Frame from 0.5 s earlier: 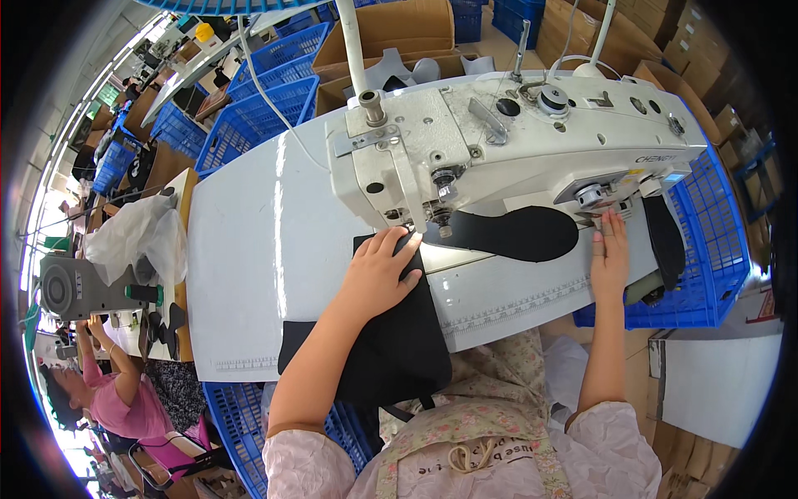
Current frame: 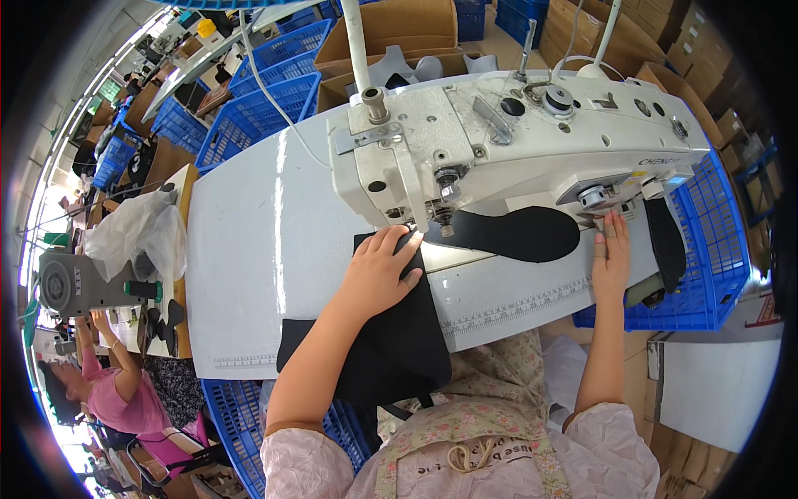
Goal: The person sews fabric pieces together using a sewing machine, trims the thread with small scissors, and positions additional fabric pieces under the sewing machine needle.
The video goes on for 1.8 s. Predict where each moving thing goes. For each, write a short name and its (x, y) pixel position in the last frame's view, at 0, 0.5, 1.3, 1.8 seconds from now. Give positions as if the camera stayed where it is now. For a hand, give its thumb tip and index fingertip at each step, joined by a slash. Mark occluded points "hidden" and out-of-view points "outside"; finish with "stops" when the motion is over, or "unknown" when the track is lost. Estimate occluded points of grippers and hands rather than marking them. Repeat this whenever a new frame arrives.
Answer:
black fabric shoe upper: (380, 326) (379, 326) (379, 324) (360, 312)
black sole-shaped fabric piece: (505, 233) (505, 233) (515, 237) (492, 281)
right hand: (599, 235)/(607, 214) (601, 232)/(610, 211) (443, 242)/(443, 230) (443, 252)/(445, 239)

